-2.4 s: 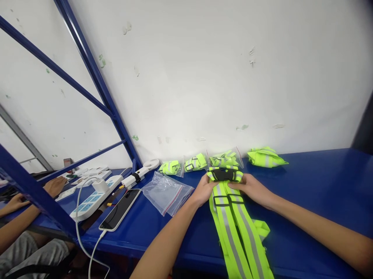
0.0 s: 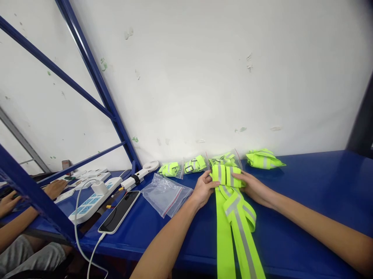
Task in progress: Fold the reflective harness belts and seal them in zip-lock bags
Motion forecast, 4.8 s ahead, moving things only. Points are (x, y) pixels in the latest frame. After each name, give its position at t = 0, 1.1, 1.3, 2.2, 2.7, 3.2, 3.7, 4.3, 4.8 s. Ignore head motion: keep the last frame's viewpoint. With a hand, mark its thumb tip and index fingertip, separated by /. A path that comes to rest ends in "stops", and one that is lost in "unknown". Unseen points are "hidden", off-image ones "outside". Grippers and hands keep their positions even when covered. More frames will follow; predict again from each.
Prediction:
neon yellow reflective harness belt: (233, 208) (234, 205) (230, 194) (221, 186) (224, 176) (220, 180) (225, 175) (225, 184) (226, 185)
left hand: (222, 183)/(217, 172) (220, 179)/(208, 163) (219, 180)/(213, 169) (216, 180)/(208, 162) (224, 186)/(212, 166) (215, 187)/(210, 166) (223, 185)/(221, 174) (221, 180)/(222, 177) (187, 185)/(183, 190)
right hand: (231, 174)/(227, 166) (223, 177)/(223, 158) (223, 180)/(219, 170) (223, 180)/(222, 162) (227, 178)/(225, 163) (226, 196)/(217, 173) (228, 179)/(223, 163) (225, 182)/(219, 169) (226, 186)/(220, 176)

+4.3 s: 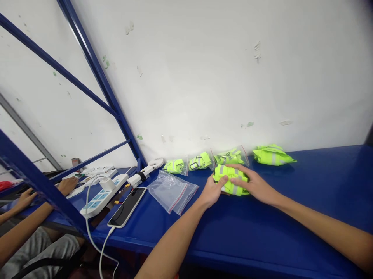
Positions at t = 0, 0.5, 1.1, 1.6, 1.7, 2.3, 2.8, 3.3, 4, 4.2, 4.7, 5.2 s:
neon yellow reflective harness belt: (231, 181) (232, 181) (235, 179) (237, 178) (236, 180) (238, 175) (235, 177) (233, 178) (229, 175) (226, 176) (226, 181) (209, 179)
clear zip-lock bag: (174, 191) (171, 190) (185, 184) (202, 167) (198, 168) (201, 169) (202, 179) (201, 180) (200, 180) (200, 181) (209, 181) (210, 180)
left hand: (228, 176)/(228, 173) (193, 182)/(188, 187) (198, 179)/(196, 184) (214, 174)/(216, 180) (215, 175)/(217, 179) (228, 187)/(227, 169) (236, 195)/(226, 165) (235, 195)/(226, 166) (236, 193)/(224, 163) (235, 195)/(220, 161) (240, 192)/(232, 168) (237, 188)/(237, 172)
right hand: (231, 179)/(225, 165) (232, 182)/(226, 173) (234, 174)/(229, 165) (236, 174)/(229, 163) (235, 175)/(229, 166) (237, 171)/(236, 161) (235, 176)/(235, 166) (232, 177)/(233, 166) (230, 174)/(228, 163) (229, 178)/(227, 163) (227, 182)/(230, 174) (234, 189)/(222, 182)

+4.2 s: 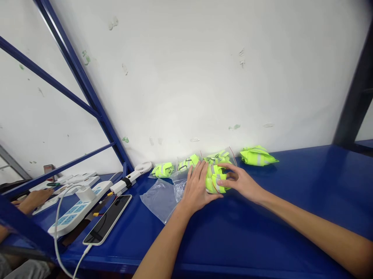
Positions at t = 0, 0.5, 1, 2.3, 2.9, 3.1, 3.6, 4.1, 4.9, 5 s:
neon yellow reflective harness belt: (215, 179) (215, 185) (198, 184) (199, 201) (198, 203) (198, 204) (198, 205) stops
clear zip-lock bag: (189, 186) (197, 186) (199, 184) (205, 197) stops
left hand: (225, 199)/(209, 164) (229, 195)/(221, 171) (226, 191)/(226, 175) (212, 171)/(210, 181) (212, 176)/(212, 183) (213, 177)/(213, 182) (211, 175)/(210, 180) stops
right hand: (218, 182)/(216, 166) (216, 185)/(219, 177) (223, 192)/(211, 186) (214, 178)/(206, 181) (214, 193)/(222, 194) (216, 196)/(225, 195) (216, 185)/(225, 197) (218, 189)/(221, 198) stops

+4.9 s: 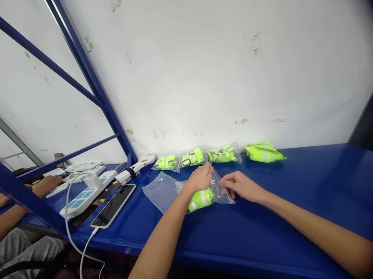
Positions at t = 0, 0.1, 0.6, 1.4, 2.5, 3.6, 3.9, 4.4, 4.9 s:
neon yellow reflective harness belt: (200, 199) (200, 198) (199, 198) (199, 198) (200, 198) (204, 198) (207, 197) (205, 146) (205, 146)
clear zip-lock bag: (206, 193) (206, 192) (206, 192) (206, 192) (207, 193) (208, 192) (211, 191) (209, 145) (209, 145)
neon yellow reflective harness belt: (264, 153) (264, 153) (264, 153) (264, 153) (264, 153) (264, 153) (264, 153) (264, 153) (256, 170)
left hand: (213, 166)/(211, 173) (213, 167)/(211, 173) (214, 167)/(212, 173) (214, 167)/(213, 173) (213, 172)/(214, 176) (212, 168)/(212, 174) (213, 163)/(215, 167) (225, 179)/(227, 174) (224, 183)/(225, 177)
right hand: (219, 181)/(222, 191) (218, 181)/(222, 191) (219, 183)/(222, 190) (220, 183)/(222, 190) (219, 179)/(224, 187) (225, 191)/(236, 205) (221, 190)/(223, 194) (231, 135)/(233, 137) unknown

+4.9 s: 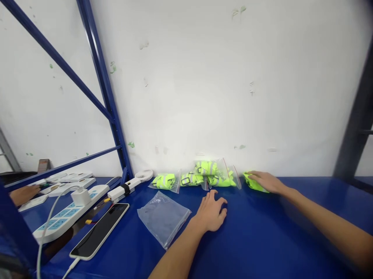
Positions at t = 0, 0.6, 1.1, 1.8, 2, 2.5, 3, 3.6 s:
neon yellow reflective harness belt: (259, 197) (250, 230) (228, 199) (230, 250) (240, 245) (243, 248) (251, 243) (249, 246)
left hand: (227, 210)/(229, 202) (223, 202)/(227, 199) (205, 178)/(208, 176) (219, 197)/(220, 198) (220, 204)/(215, 180) (221, 195)/(220, 192) (232, 213)/(223, 209) (228, 203)/(218, 182)

